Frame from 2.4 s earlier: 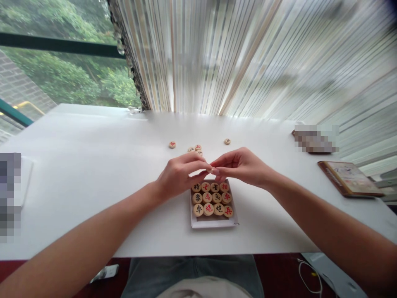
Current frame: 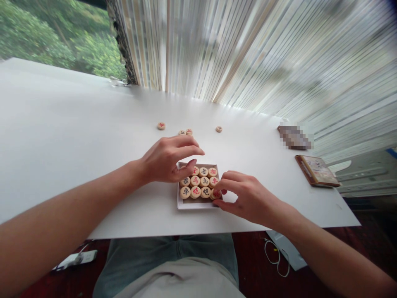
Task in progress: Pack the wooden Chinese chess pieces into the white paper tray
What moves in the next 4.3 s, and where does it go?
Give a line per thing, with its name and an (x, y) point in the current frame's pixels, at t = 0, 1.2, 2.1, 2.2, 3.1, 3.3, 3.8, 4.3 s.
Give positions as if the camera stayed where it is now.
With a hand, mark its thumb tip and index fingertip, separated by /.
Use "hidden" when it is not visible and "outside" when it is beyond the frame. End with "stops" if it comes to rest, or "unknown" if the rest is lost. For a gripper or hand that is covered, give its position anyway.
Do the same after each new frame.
wooden chess piece with black 卒 character: (219, 129) (219, 129) (208, 127) (201, 124) (189, 121) stops
left hand: (194, 160)/(204, 158) (162, 118)/(168, 120) (169, 125)/(175, 127) (173, 127)/(177, 128) (191, 131)/(187, 127) (192, 129)/(189, 126) (192, 128)/(189, 123) (190, 128)/(187, 118)
right hand: (217, 197)/(218, 199) (213, 112)/(215, 114) (206, 133)/(207, 131) (197, 128)/(199, 125) (190, 129)/(189, 125) (189, 130)/(188, 126) (189, 127)/(188, 124) (191, 121)/(188, 119)

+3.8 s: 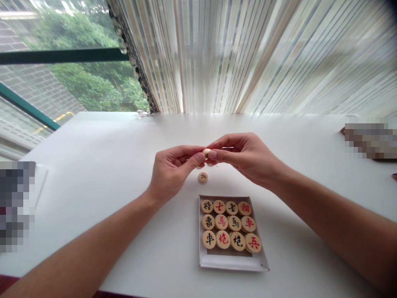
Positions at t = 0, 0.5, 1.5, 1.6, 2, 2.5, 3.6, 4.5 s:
left hand: (212, 158)/(208, 150) (210, 158)/(206, 143) (213, 170)/(214, 155) (213, 170)/(214, 155) (215, 170)/(212, 152) (216, 172)/(215, 152) (213, 170)/(212, 151) (212, 167)/(212, 146)
right hand: (208, 159)/(207, 152) (210, 151)/(206, 146) (202, 169)/(206, 162) (204, 166)/(206, 161) (209, 155)/(207, 160) (205, 170)/(208, 162) (210, 164)/(201, 159) (210, 166)/(202, 155)

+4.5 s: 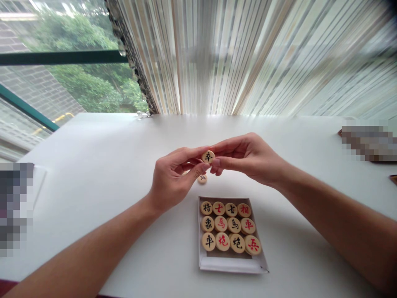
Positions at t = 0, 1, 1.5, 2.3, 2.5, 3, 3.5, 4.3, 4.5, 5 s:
wooden chess piece with black 卒 character: (208, 157) (209, 157) (209, 155) (209, 157) (209, 159) (213, 166) (211, 163) (212, 166) (212, 167) (214, 168)
left hand: (211, 169)/(212, 148) (211, 171)/(207, 153) (210, 167)/(206, 151) (211, 169)/(207, 154) (213, 171)/(209, 152) (218, 176)/(215, 161) (218, 179)/(213, 159) (219, 180)/(214, 162) (219, 180)/(214, 162) (218, 179)/(217, 162)
right hand: (209, 168)/(201, 156) (210, 173)/(204, 150) (210, 172)/(205, 153) (209, 161)/(207, 169) (210, 161)/(207, 171) (204, 181)/(215, 181) (209, 165)/(215, 179) (205, 173)/(214, 182) (207, 170)/(216, 183) (211, 181)/(217, 183)

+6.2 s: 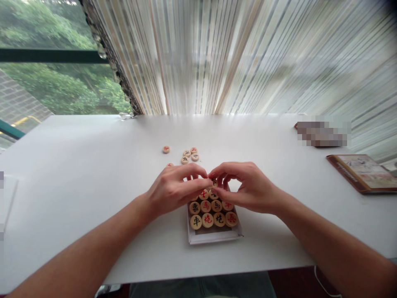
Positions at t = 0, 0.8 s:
wooden chess piece with black 卒 character: (214, 182) (202, 239)
left hand: (208, 187)/(211, 185) (191, 171)/(203, 170)
right hand: (213, 190)/(210, 186) (205, 244)/(198, 243)

